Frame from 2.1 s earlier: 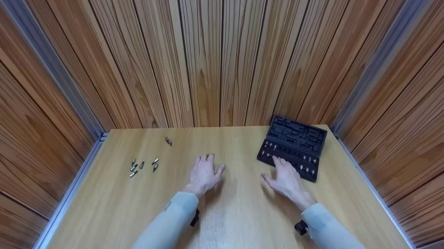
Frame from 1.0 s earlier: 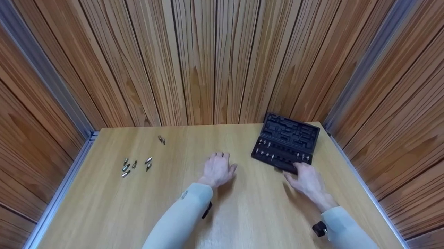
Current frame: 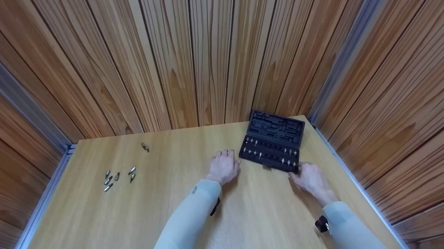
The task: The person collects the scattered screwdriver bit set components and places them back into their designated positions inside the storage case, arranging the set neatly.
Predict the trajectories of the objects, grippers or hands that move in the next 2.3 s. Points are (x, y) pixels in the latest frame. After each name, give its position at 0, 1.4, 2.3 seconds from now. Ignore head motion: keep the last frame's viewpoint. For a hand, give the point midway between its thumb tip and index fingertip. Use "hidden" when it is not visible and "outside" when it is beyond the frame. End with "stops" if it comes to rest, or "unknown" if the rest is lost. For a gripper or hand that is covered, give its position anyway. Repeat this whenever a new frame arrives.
left hand: (239, 157) (252, 151) (252, 151)
right hand: (296, 172) (295, 162) (295, 162)

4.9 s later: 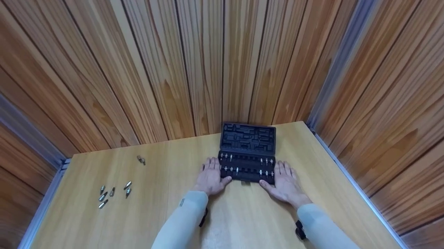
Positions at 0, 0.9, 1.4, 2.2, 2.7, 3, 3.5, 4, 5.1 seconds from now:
black plastic bit case: (247, 154) (248, 153) (238, 155) (223, 159) (215, 161) stops
left hand: (227, 168) (228, 168) (218, 171) unknown
right hand: (272, 171) (272, 172) (263, 172) (249, 175) (243, 177) (242, 176) unknown

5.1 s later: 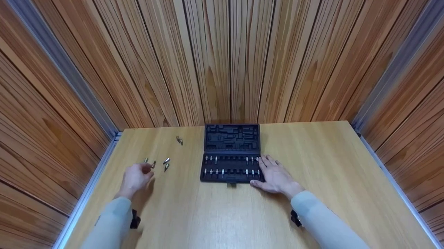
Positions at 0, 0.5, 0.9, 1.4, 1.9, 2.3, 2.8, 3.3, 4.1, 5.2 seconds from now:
silver socket bit: (145, 173) (145, 173) (146, 173) (147, 174) (147, 177) (147, 177) hidden hidden (155, 165) (177, 162)
left hand: (156, 171) (148, 175) (149, 176) (150, 177) (148, 178) (144, 178) (147, 177) (148, 174) (159, 167) (181, 163)

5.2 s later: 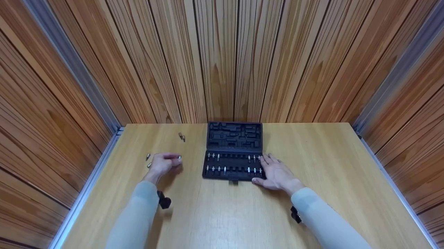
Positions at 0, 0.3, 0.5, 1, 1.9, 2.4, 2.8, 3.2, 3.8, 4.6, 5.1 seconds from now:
silver socket bit: (180, 158) (186, 159) (190, 160) (201, 157) (216, 155) (221, 154) stops
left hand: (183, 159) (190, 160) (194, 160) (206, 159) (220, 157) (225, 157) (227, 157) (228, 157) (226, 156) (225, 154) (218, 151)

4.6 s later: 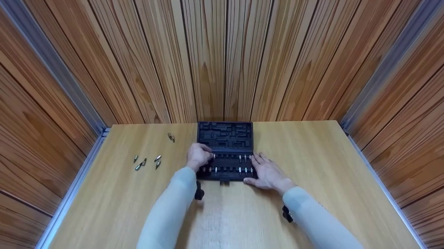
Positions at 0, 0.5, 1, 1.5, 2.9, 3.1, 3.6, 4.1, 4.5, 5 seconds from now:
silver socket bit: (158, 164) (158, 164) (158, 164) hidden hidden hidden hidden hidden hidden (168, 158)
left hand: (216, 155) (209, 151) (196, 154) (177, 157) (161, 163) (161, 163) (163, 162) (163, 165) (163, 164) (172, 160)

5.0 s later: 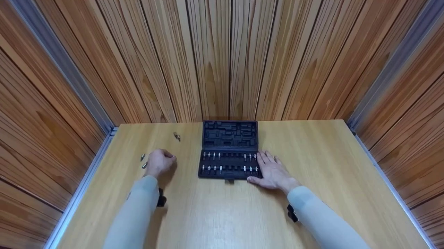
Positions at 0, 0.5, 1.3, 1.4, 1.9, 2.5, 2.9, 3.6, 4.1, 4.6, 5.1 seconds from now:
silver socket bit: (173, 156) (185, 155) (197, 152) (199, 152) (206, 152) (216, 152) (222, 153) hidden hidden hidden hidden
left hand: (177, 159) (189, 157) (201, 153) (202, 153) (209, 152) (220, 154) (225, 155) stops

